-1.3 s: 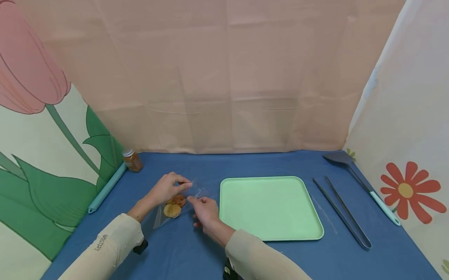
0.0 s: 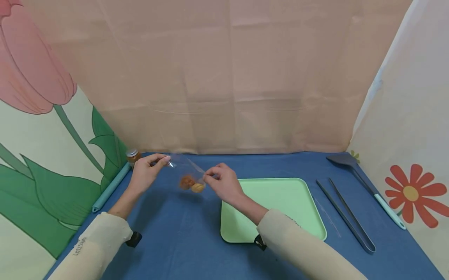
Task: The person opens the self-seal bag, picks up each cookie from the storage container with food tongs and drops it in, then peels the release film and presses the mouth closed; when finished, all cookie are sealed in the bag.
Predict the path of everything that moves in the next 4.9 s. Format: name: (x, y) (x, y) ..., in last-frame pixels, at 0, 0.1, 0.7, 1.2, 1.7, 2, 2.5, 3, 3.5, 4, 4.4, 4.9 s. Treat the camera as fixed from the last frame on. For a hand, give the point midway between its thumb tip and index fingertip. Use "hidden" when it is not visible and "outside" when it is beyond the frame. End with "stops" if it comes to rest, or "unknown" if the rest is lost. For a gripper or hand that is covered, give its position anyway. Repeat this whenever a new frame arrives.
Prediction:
clear plastic bag of cookies: (188, 173) (190, 172) (231, 168) (246, 164) (247, 171) (241, 169) (244, 172) (244, 174) (245, 176) (247, 175) (250, 178) (252, 177)
left hand: (168, 159) (169, 157) (203, 157) (215, 155) (218, 153) (220, 149) (218, 151) (217, 150) (214, 154) (216, 158) (222, 153) (226, 159)
right hand: (201, 178) (204, 174) (247, 156) (262, 152) (266, 151) (266, 151) (264, 150) (265, 148) (270, 153) (271, 156) (273, 156) (278, 157)

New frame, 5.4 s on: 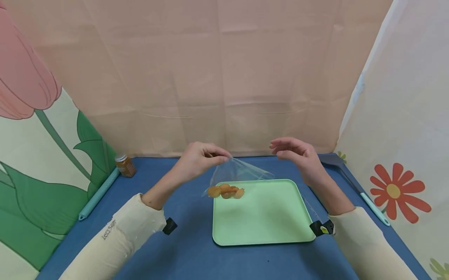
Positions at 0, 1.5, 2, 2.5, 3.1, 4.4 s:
left hand: (226, 160) (218, 164) (214, 163) (210, 162) (209, 160) unknown
right hand: (268, 150) (235, 172) (245, 172) (250, 170) (255, 169) unknown

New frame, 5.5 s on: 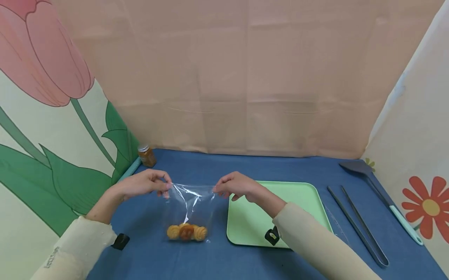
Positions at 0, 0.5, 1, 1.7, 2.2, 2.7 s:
clear plastic bag of cookies: (189, 213) (196, 199) (195, 197) (195, 197) (195, 198) hidden
left hand: (169, 187) (181, 174) (175, 173) (176, 200) (175, 199) unknown
right hand: (212, 192) (214, 175) (214, 190) (211, 199) (212, 200) unknown

